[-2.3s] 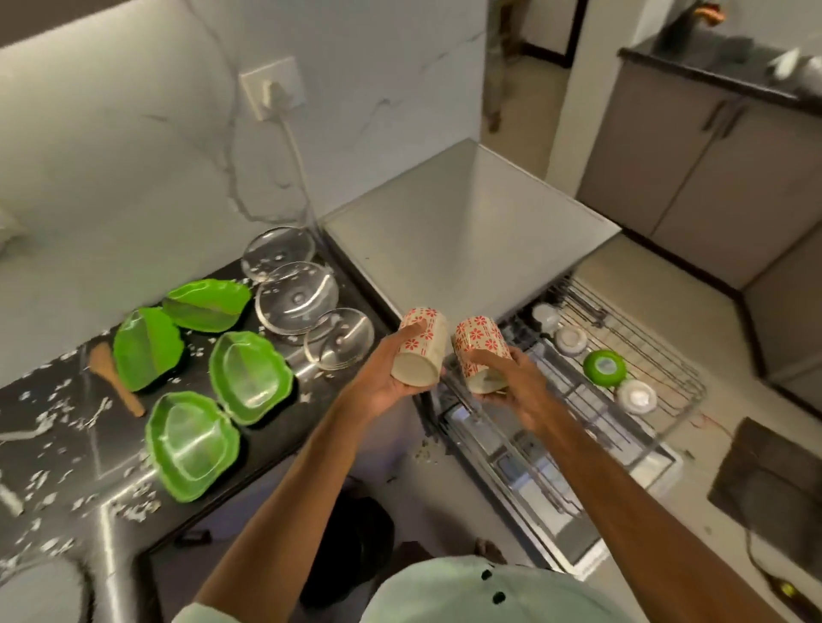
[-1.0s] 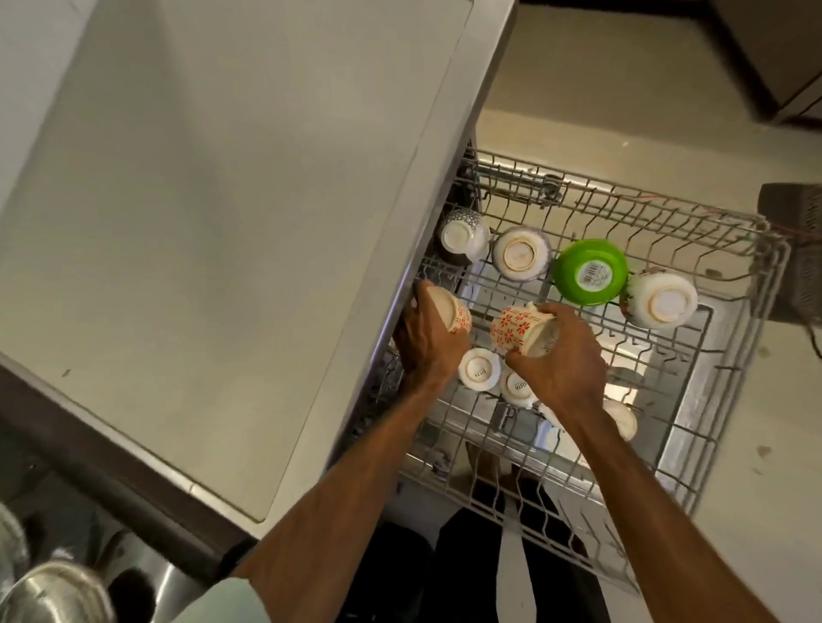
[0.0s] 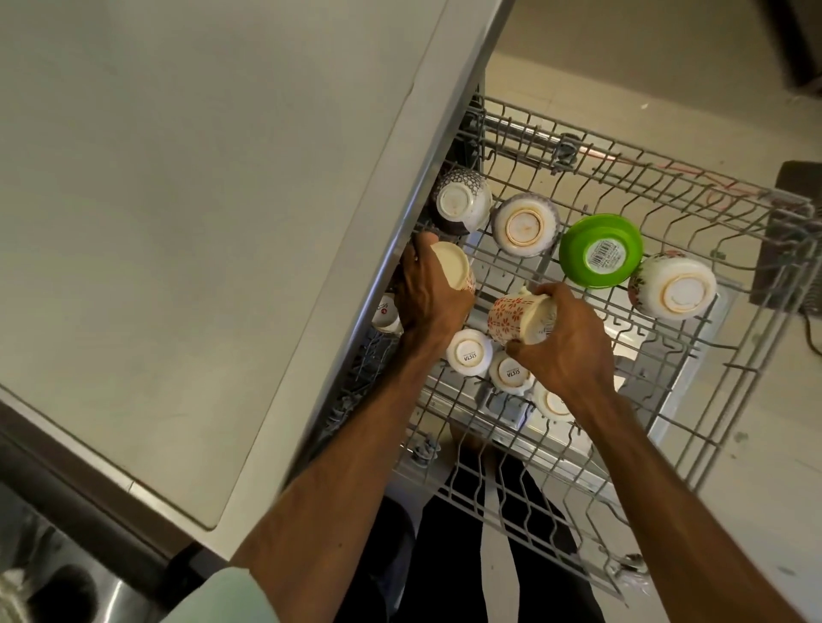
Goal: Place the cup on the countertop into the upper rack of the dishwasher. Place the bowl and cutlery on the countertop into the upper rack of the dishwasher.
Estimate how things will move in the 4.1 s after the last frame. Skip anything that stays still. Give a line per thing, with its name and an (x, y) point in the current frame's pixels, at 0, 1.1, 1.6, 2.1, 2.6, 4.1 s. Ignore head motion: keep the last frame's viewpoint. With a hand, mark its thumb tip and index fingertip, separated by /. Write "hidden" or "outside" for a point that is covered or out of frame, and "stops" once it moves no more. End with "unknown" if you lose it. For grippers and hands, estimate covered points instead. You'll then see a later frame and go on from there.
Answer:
red floral mug: (521, 319) (492, 300) (497, 309) (497, 309) (497, 309) hidden
left hand: (471, 293)/(432, 239) (465, 317)/(416, 251) (455, 358)/(443, 309) outside unknown
right hand: (502, 346)/(538, 292) (472, 324)/(501, 270) (496, 348)/(527, 311) outside outside outside

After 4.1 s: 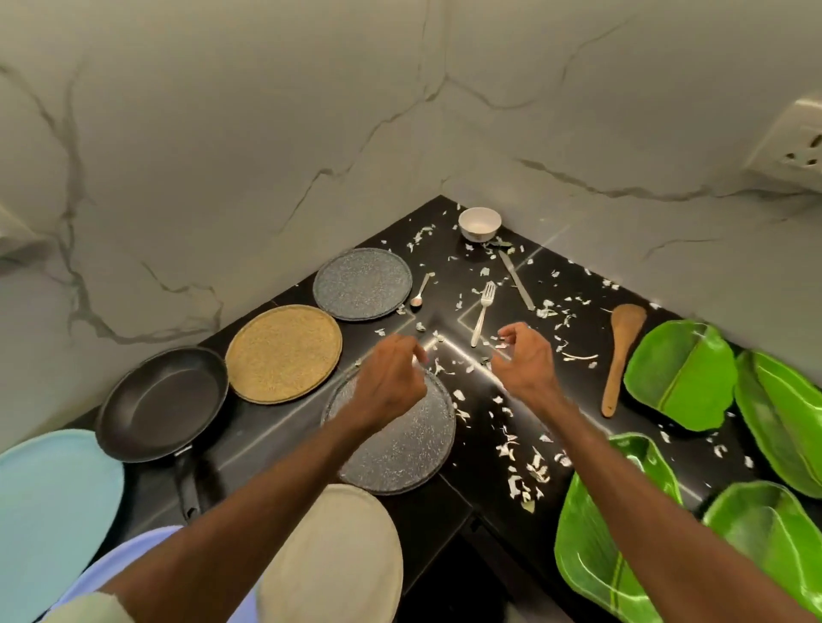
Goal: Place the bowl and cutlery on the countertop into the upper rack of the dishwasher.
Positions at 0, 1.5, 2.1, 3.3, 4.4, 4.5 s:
small white bowl with red pattern: (479, 225) (498, 252) (545, 268) (556, 288) outside outside
small metal spoon: (421, 290) hidden (481, 286) hidden outside outside
metal fork: (483, 312) (483, 312) (483, 312) (498, 303) outside outside
left hand: (415, 370)/(424, 359) (427, 290)/(427, 283) (481, 299)/(477, 299) (497, 320)/(492, 314) outside outside
right hand: (493, 354)/(500, 335) (490, 271)/(499, 276) (538, 287)/(545, 291) (544, 307)/(552, 309) outside outside

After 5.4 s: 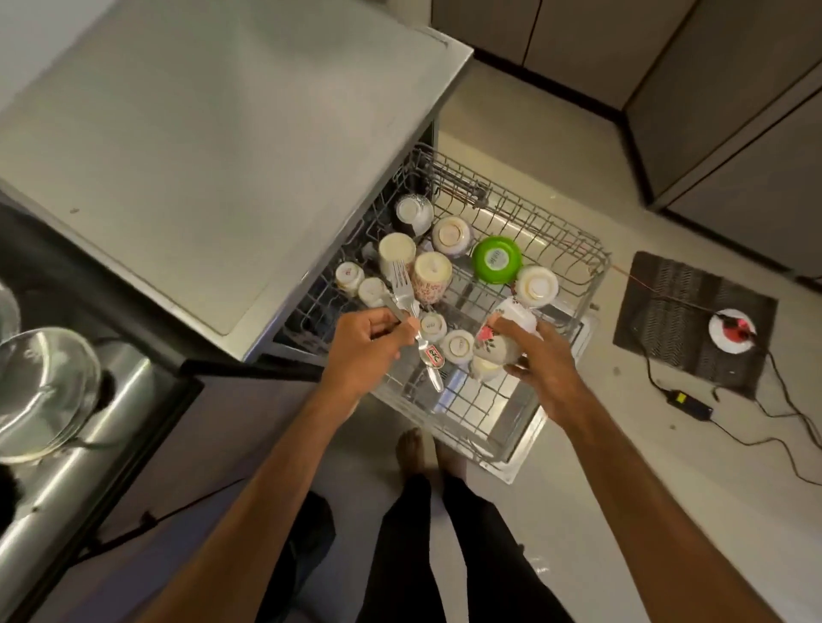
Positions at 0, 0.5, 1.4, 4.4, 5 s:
small white bowl with red pattern: (506, 329) (467, 291) (470, 297) stops
small metal spoon: (426, 349) (413, 337) (396, 362) (341, 340) (295, 360)
metal fork: (416, 324) (405, 322) (387, 349) (338, 314) (335, 316)
left hand: (416, 321)/(417, 328) (406, 323)/(409, 328) (388, 354)/(389, 357) (325, 315)/(319, 310) (262, 435)/(267, 426)
right hand: (494, 320)/(504, 313) (453, 314)/(486, 275) (395, 359)/(389, 350) (360, 329)/(344, 308) (316, 404)/(303, 407)

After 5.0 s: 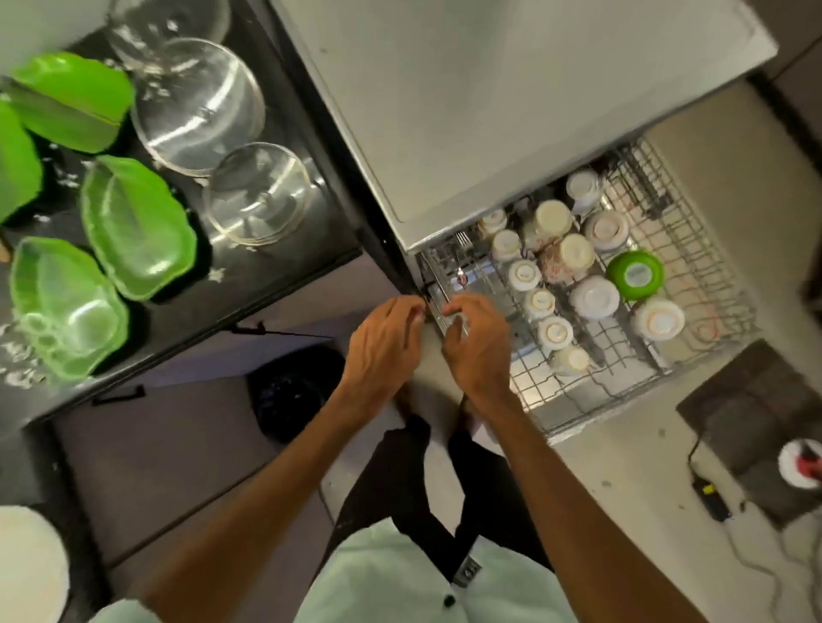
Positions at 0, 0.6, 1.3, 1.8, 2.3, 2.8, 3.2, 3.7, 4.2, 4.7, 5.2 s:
metal table knife: hidden outside outside outside outside outside outside outside outside outside (98, 367)
left hand: (415, 317)/(419, 311) outside outside outside outside outside outside outside outside outside (5, 363)/(26, 387)
right hand: (459, 316)/(446, 313) (46, 338)/(23, 334) outside outside outside outside outside outside outside outside (124, 409)/(120, 392)

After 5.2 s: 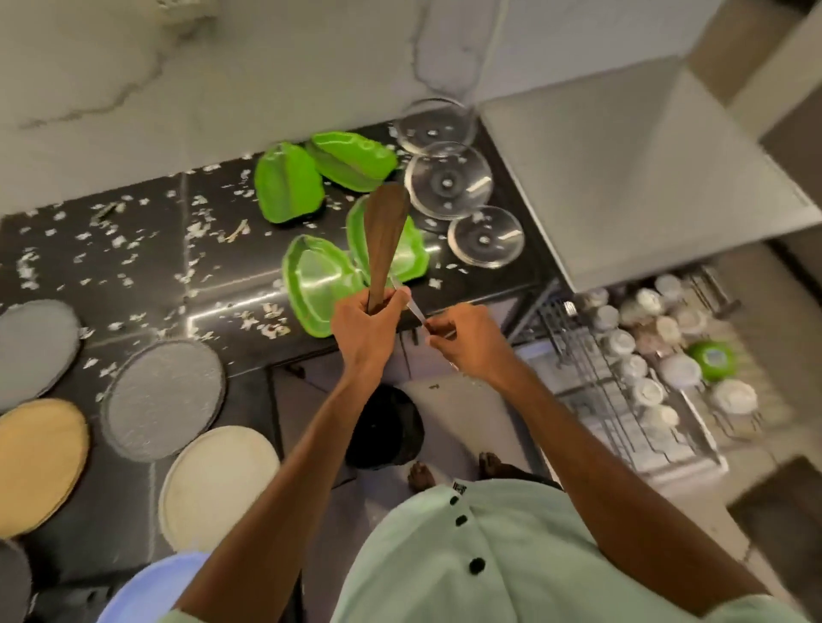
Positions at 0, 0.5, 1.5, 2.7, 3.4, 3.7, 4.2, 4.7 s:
wooden spatula: (380, 263) (657, 278) (623, 321) (599, 322) (631, 324) (630, 335) (620, 378) (618, 382)
metal table knife: (416, 311) (650, 339) (600, 364) (593, 359) (625, 357) (642, 356) stops
left hand: (405, 288)/(398, 308) (648, 307)/(630, 324) (604, 335)/(613, 340) (587, 335)/(595, 336) (629, 340)/(623, 342) (631, 348)/(625, 358) (599, 348)/(601, 344) (597, 351)/(602, 349)
right hand: (427, 342)/(420, 332) (640, 369)/(632, 371) (602, 391)/(600, 396) (592, 377)/(593, 377) (631, 361)/(630, 350) (637, 372)/(633, 372) (626, 417)/(627, 415) (627, 424)/(631, 421)

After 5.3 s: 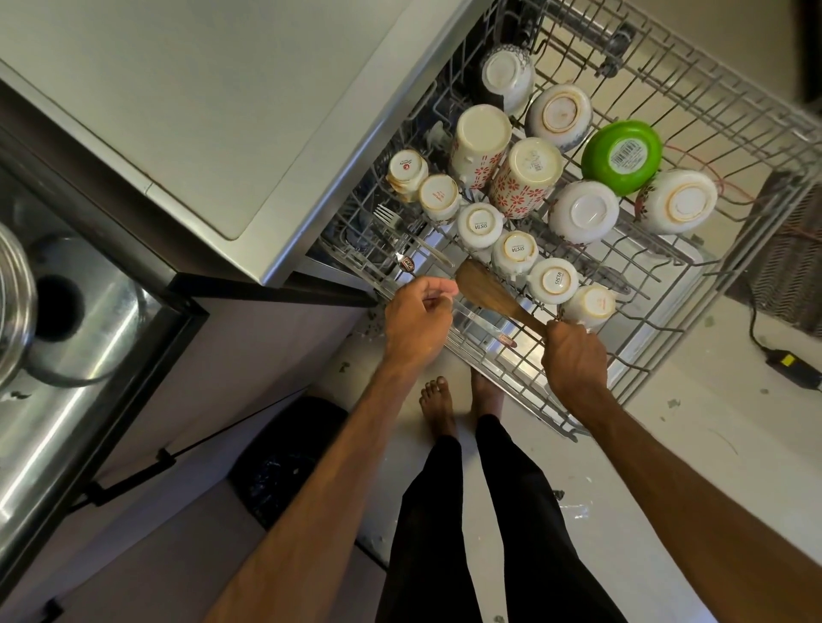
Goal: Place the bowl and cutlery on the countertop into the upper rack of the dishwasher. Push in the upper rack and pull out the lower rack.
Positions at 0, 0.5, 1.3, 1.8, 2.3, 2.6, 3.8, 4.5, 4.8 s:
left hand: (443, 298)/(451, 285) (441, 303)/(453, 291) (160, 595)/(195, 577) outside outside outside (494, 448)/(486, 439) (807, 283)/(820, 313) (764, 314)/(777, 361)
right hand: (555, 350)/(556, 342) (547, 352)/(539, 349) (294, 469)/(294, 460) outside outside (120, 581)/(100, 583) (664, 512)/(624, 486) outside (788, 241)/(764, 249)

